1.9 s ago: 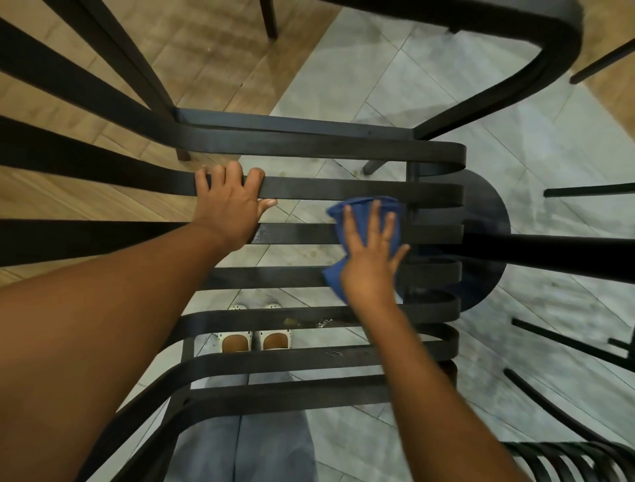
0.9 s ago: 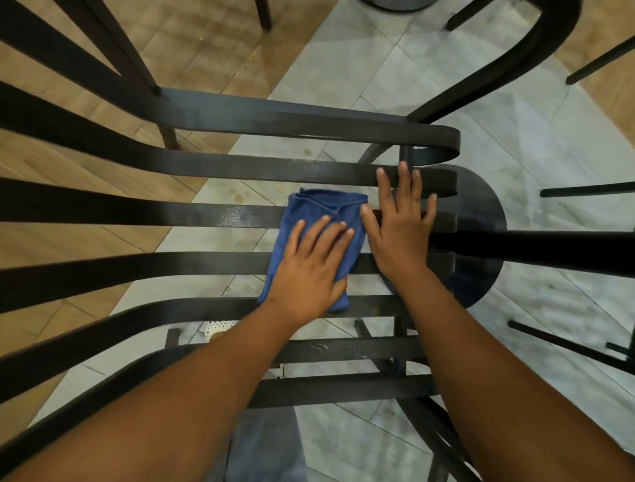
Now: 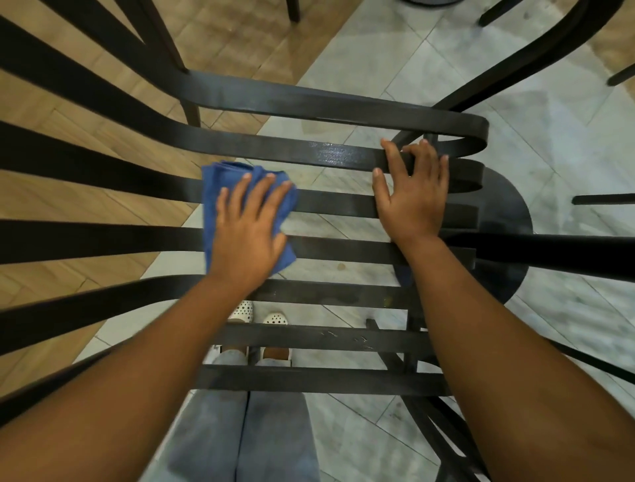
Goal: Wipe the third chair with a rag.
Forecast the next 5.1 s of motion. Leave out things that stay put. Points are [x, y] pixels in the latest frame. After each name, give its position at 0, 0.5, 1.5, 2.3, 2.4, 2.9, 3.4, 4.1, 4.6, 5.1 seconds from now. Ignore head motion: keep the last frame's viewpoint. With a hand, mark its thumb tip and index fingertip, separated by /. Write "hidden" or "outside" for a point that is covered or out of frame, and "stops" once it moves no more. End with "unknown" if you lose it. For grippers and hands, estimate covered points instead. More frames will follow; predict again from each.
blue cleaning rag: [248, 219] [334, 242] [297, 271] [280, 295] [283, 300] [362, 306] [343, 306] [340, 303] [390, 304] [340, 326]
left hand: [283, 226]/[276, 183] [358, 287]/[361, 239] [317, 311]/[330, 260] [336, 311]/[324, 260] [286, 297]/[285, 259] [260, 295]/[250, 260] [298, 294]/[286, 275] [298, 295]/[283, 273] [300, 292]/[292, 262] [287, 293]/[290, 261]
right hand: [381, 166]/[391, 140] [385, 169]/[390, 140] [384, 164]/[389, 134] [371, 176]/[380, 138] [317, 223]/[323, 182] [302, 319]/[329, 267] [302, 310]/[320, 264] [302, 304]/[320, 263] [337, 310]/[372, 262] [314, 380]/[314, 304]

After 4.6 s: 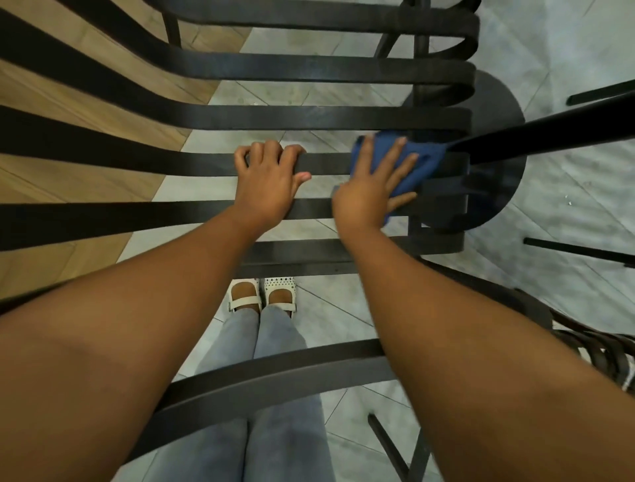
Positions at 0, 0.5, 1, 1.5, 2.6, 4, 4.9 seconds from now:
blue cleaning rag: [393, 167] [346, 198] [400, 204] [224, 223] [247, 179] [220, 191] [230, 37]
left hand: [306, 169]/[295, 145] [293, 174]/[293, 143] [298, 174]/[297, 130] [259, 213]/[247, 177] [259, 175]/[253, 116] [224, 104]/[232, 108] outside
right hand: [343, 186]/[372, 130] [327, 254]/[320, 180] [347, 236]/[380, 172] [252, 218]/[237, 190] [317, 191]/[329, 136] [226, 181]/[228, 129] [233, 106]/outside

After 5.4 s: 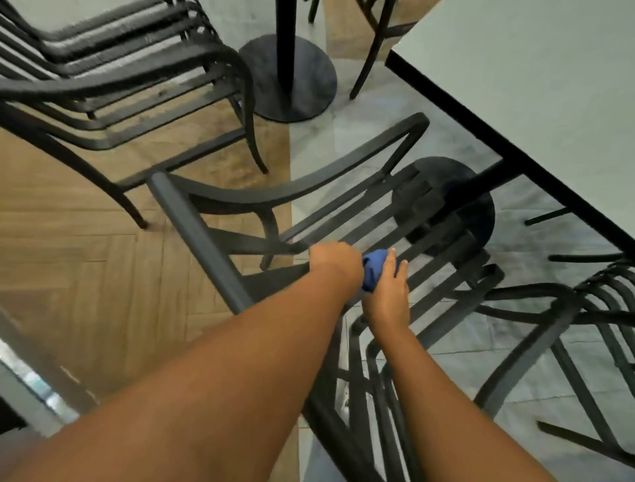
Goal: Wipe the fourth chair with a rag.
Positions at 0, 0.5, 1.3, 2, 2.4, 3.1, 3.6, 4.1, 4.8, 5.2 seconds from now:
blue cleaning rag: [375, 269] [349, 223] [198, 44] [100, 3] [94, 10] [79, 15] [92, 38] [100, 42] [125, 31] [89, 43]
left hand: [352, 262]/[343, 258] [335, 190]/[324, 166] [170, 45]/[139, 4] [81, 17]/[61, 5] [62, 10]/[62, 22] [75, 39]/[58, 27] [72, 42]/[49, 15] [73, 40]/[61, 24] [79, 45]/[68, 55] [81, 52]/[70, 56]
right hand: [371, 298]/[397, 247] [336, 224]/[383, 193] [192, 64]/[195, 1] [86, 7]/outside [79, 3]/outside outside [76, 51]/[74, 23] [91, 51]/[85, 30] [124, 44]/[108, 15] [82, 51]/[63, 30]

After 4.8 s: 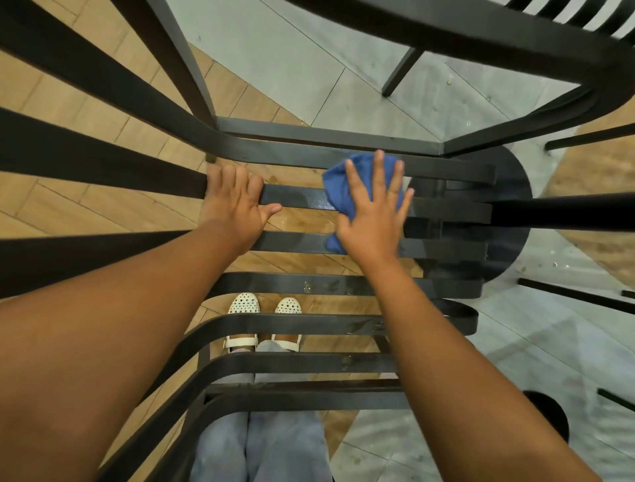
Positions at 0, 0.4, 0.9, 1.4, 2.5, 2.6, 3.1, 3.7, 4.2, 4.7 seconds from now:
blue cleaning rag: [362, 199] [294, 191] [410, 198] [452, 205] [314, 244] [378, 248] [322, 249] [302, 289] [370, 294] [362, 293]
left hand: [279, 197]/[248, 183] [272, 199]/[250, 180] [284, 201]/[254, 183] [282, 202]/[253, 183] [290, 205]/[277, 181] [292, 203]/[277, 181] [292, 203]/[277, 179] [293, 202]/[278, 180] [363, 267]/[366, 230] [387, 308]/[383, 266]
right hand: [345, 212]/[354, 158] [275, 198]/[266, 146] [385, 206]/[420, 155] [430, 225]/[457, 163] [308, 278]/[305, 214] [370, 277]/[379, 214] [296, 262]/[312, 222] [283, 323]/[301, 260] [362, 286]/[370, 258] [396, 253]/[409, 218]

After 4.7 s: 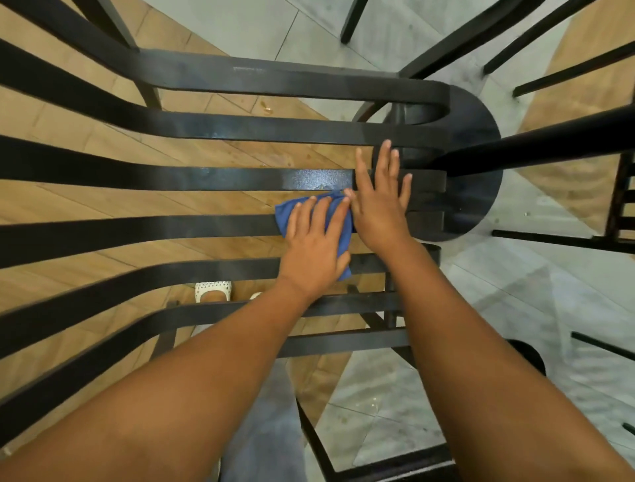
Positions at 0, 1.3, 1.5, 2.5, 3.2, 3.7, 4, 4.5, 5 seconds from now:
blue cleaning rag: [317, 233] [217, 237] [311, 254] [210, 276] [318, 272] [212, 297] [287, 326] [227, 324] [276, 331]
left hand: [345, 246]/[338, 201] [251, 258]/[230, 204] [324, 279]/[331, 227] [242, 269]/[231, 242] [346, 279]/[341, 246] [231, 324]/[237, 275] [305, 335]/[319, 311] [268, 331]/[258, 293] [229, 291]/[228, 255]
right hand: [350, 187]/[361, 146] [334, 185]/[359, 143] [339, 184]/[360, 145] [319, 228]/[341, 214] [320, 224]/[344, 219] [319, 221]/[343, 219] [319, 222]/[343, 217] [318, 221]/[342, 214] [244, 351]/[244, 288]

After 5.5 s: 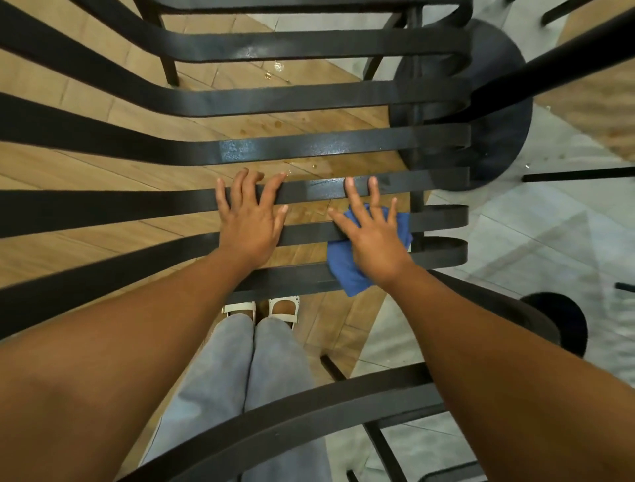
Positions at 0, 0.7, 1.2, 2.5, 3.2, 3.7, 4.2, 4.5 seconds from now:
blue cleaning rag: [365, 245] [378, 204] [331, 173] [406, 210] [349, 255] [347, 249] [255, 272] [273, 259]
left hand: [285, 202]/[278, 169] [313, 197]/[299, 182] [303, 202]/[292, 179] [313, 198]/[304, 178] [311, 200]/[304, 180] [312, 191]/[313, 169] [257, 165]/[269, 155] [246, 180]/[244, 180]
right hand: [360, 234]/[332, 202] [366, 175]/[373, 142] [316, 139]/[317, 112] [403, 195]/[452, 172] [335, 260]/[342, 199] [340, 241]/[381, 201] [259, 249]/[264, 238] [267, 207]/[291, 214]

